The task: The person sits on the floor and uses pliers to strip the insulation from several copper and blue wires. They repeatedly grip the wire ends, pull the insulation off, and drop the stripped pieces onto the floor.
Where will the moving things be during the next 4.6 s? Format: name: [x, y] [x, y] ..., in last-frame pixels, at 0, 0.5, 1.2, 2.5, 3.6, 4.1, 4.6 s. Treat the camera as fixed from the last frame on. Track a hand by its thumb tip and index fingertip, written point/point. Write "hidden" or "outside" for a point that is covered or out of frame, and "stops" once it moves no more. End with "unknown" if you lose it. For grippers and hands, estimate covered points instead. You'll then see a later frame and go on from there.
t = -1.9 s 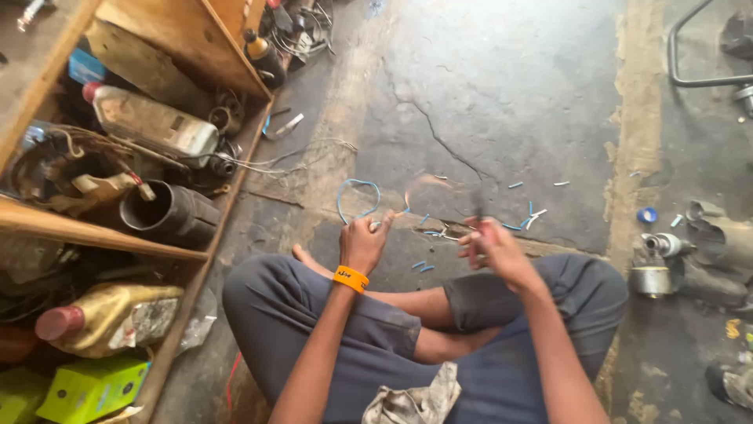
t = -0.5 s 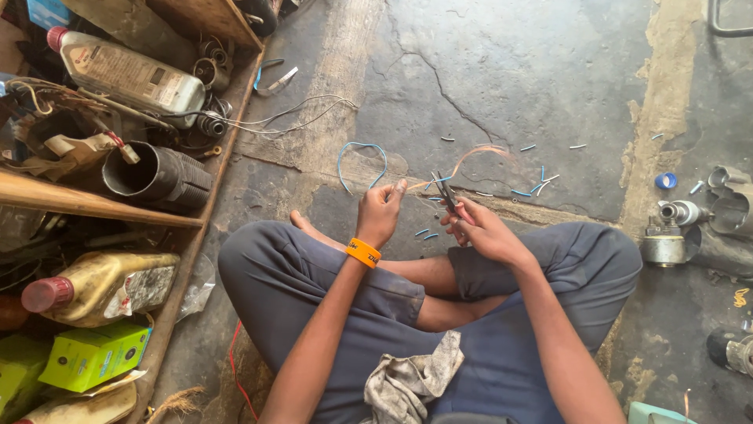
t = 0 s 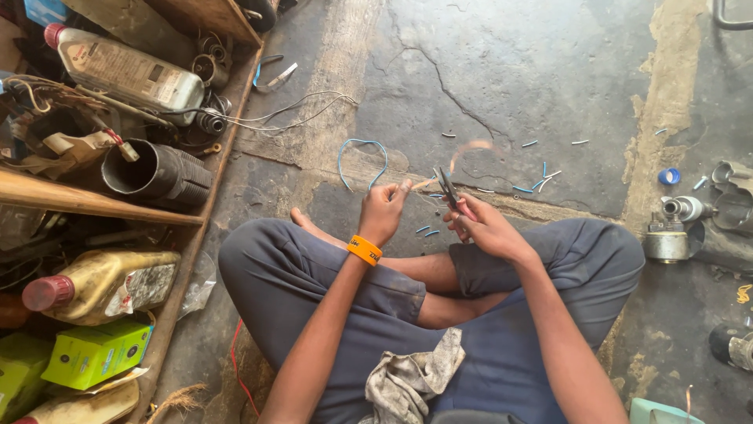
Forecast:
red-handled needle-nose pliers: [454, 200] [463, 191] [470, 189] [491, 184] [554, 155] [518, 161] [469, 182]
blue wire with exposed copper strands: [407, 188] [421, 198] [447, 215] [451, 264] [466, 276] [386, 147] [391, 170]
left hand: [407, 181]/[395, 207] [427, 195]/[410, 218] [452, 215]/[441, 230] [456, 263]/[448, 277] [426, 294]/[419, 300] [381, 159]/[384, 158] [393, 171]/[395, 165]
right hand: [457, 218]/[449, 209] [456, 198]/[457, 204] [464, 196]/[465, 191] [482, 191]/[484, 188] [551, 145]/[548, 156] [516, 163]/[508, 157] [468, 187]/[461, 182]

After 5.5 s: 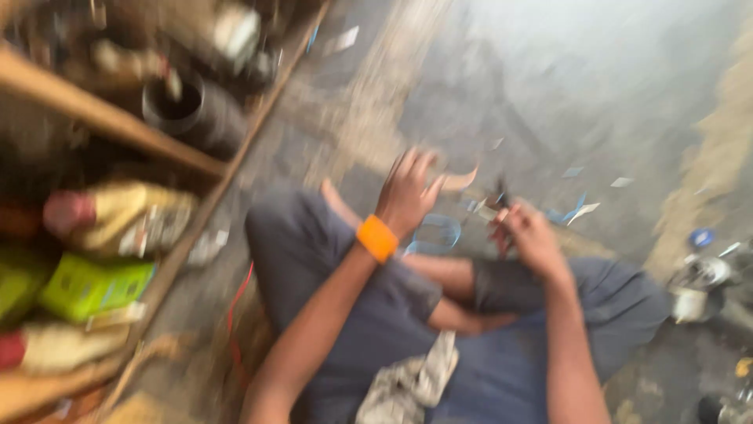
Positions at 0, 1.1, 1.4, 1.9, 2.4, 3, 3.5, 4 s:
red-handled needle-nose pliers: [502, 206] [590, 177] [613, 173] [598, 174] [595, 209] [635, 230] [584, 223] [575, 218]
blue wire with exposed copper strands: [431, 200] [428, 158] stops
dirty grey rag: [409, 384] [171, 121] [314, 131] [361, 164] [364, 308] outside [426, 407] [426, 407]
left hand: [437, 180]/[429, 159] [157, 134]/[128, 83] [304, 159]/[304, 111] [389, 221]/[379, 170] [358, 285]/[378, 273] outside/[401, 420] [348, 205]/[312, 172] [394, 291]/[358, 246]
right hand: [501, 212]/[498, 222] [599, 178]/[579, 180] [617, 176]/[603, 166] [373, 134]/[364, 129] [480, 164]/[461, 152] [632, 232]/[617, 227] [586, 218]/[578, 208] [574, 216]/[567, 206]

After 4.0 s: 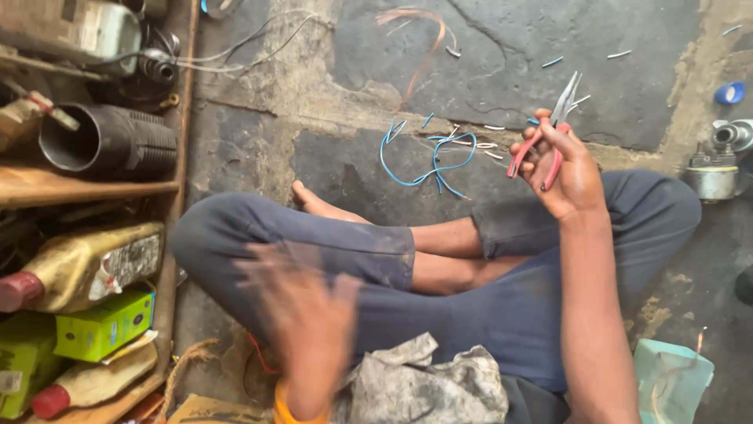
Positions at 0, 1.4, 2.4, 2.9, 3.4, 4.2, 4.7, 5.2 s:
red-handled needle-nose pliers: [552, 127] [496, 158] [452, 168] [458, 160] [465, 155] [456, 153] [462, 144] [460, 144]
blue wire with exposed copper strands: [397, 120] [430, 96] [433, 117] [445, 123] [450, 129] [446, 130] [451, 138] [453, 137]
left hand: [357, 274]/[303, 240] [406, 104]/[404, 94] [421, 112]/[418, 108] [444, 129]/[447, 129] [452, 143]/[452, 140] [449, 133]/[448, 131] stops
right hand: [550, 125]/[541, 114] [499, 169]/[482, 144] [459, 177]/[442, 166] [462, 182]/[455, 139] [461, 188]/[453, 161] [464, 184]/[444, 166] [472, 174]/[460, 170] [470, 166]/[458, 168]

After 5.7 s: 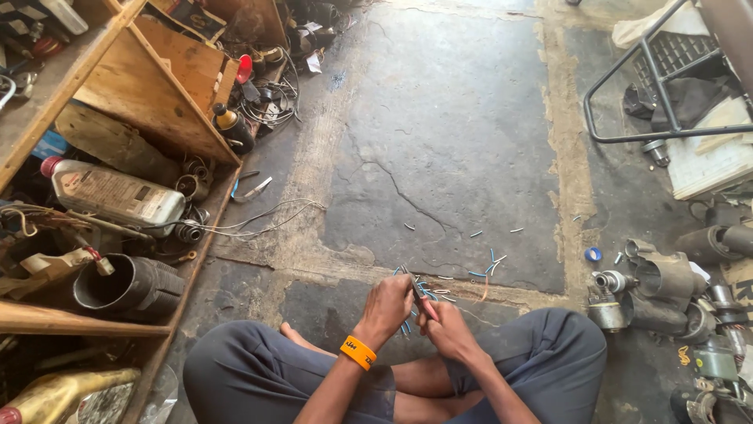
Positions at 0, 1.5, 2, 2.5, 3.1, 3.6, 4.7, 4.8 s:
red-handled needle-nose pliers: [425, 302] [432, 299] [432, 296] [433, 298] [438, 294] [499, 288] [437, 290] [439, 291]
blue wire with exposed copper strands: [415, 290] [427, 287] [426, 286] [424, 288] [427, 287] [385, 268] [419, 285] [419, 285]
left hand: [411, 288]/[407, 288] [430, 297]/[418, 292] [427, 298]/[414, 300] [429, 297]/[412, 305] [432, 291]/[408, 305] [385, 264]/[370, 291] [415, 281]/[411, 303] [418, 284]/[418, 303]
right hand: [434, 323]/[423, 324] [437, 328]/[430, 323] [443, 332]/[432, 325] [444, 330]/[429, 321] [432, 315]/[424, 315] [500, 284]/[488, 292] [441, 303]/[433, 307] [442, 299]/[436, 310]

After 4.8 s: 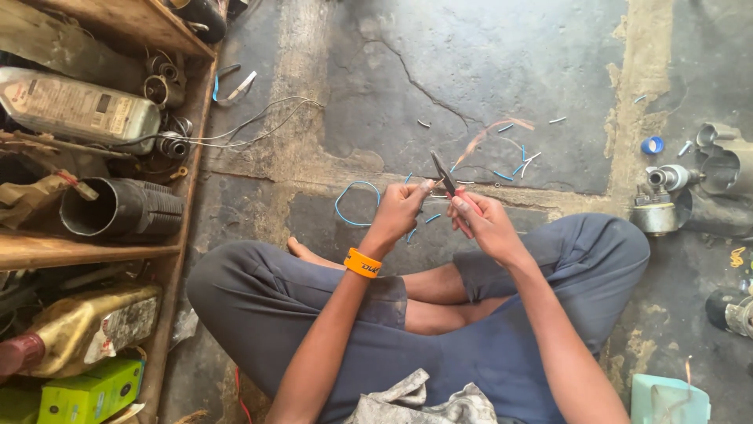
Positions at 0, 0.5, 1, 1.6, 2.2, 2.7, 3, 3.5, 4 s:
red-handled needle-nose pliers: [453, 191] [459, 190] [467, 185] [479, 181] [488, 180] [483, 181] [483, 182] [514, 184] [504, 174]
blue wire with exposed copper strands: [431, 185] [430, 193] [436, 199] [438, 212] [423, 250] [406, 286] [400, 310] [396, 389] [411, 177]
left hand: [429, 183]/[428, 205] [442, 191]/[424, 214] [447, 196]/[426, 217] [450, 211]/[429, 226] [431, 249]/[412, 261] [411, 291]/[393, 299] [403, 322]/[384, 328] [396, 394]/[381, 391] [403, 183]/[396, 193]
right hand: [456, 200]/[449, 212] [463, 197]/[451, 205] [471, 190]/[460, 201] [483, 183]/[471, 198] [495, 184]/[483, 193] [491, 185]/[479, 192] [491, 186]/[480, 192] [523, 174]/[511, 180] [512, 172]/[496, 178]

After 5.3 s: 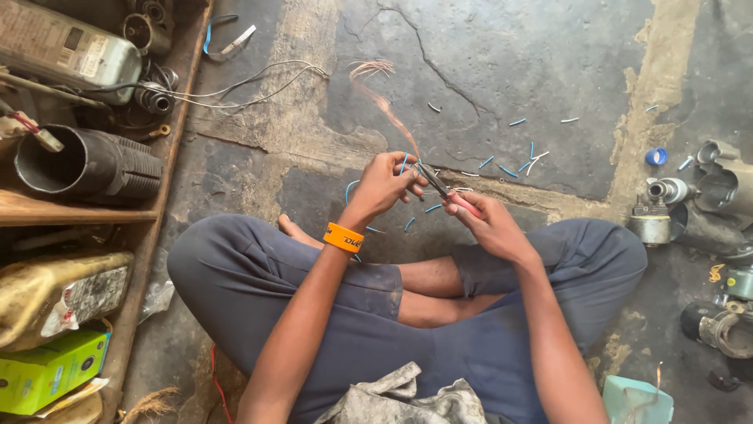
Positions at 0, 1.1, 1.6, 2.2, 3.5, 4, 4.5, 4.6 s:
red-handled needle-nose pliers: [447, 193] [456, 187] [472, 175] [452, 185] [447, 188] [446, 190] [450, 181] [444, 183]
blue wire with exposed copper strands: [414, 163] [441, 168] [460, 151] [439, 164] [434, 171] [432, 178] [439, 166] [437, 169]
left hand: [412, 171]/[417, 160] [399, 146]/[404, 150] [381, 134]/[369, 126] [440, 171]/[434, 169] [423, 179]/[424, 173] [427, 181]/[424, 173] [429, 164]/[427, 161] [428, 166]/[426, 163]
right hand: [451, 208]/[447, 203] [461, 193]/[451, 203] [479, 179]/[463, 193] [455, 191]/[447, 205] [450, 200]/[443, 208] [442, 201]/[442, 211] [449, 194]/[437, 201] [443, 199]/[431, 199]

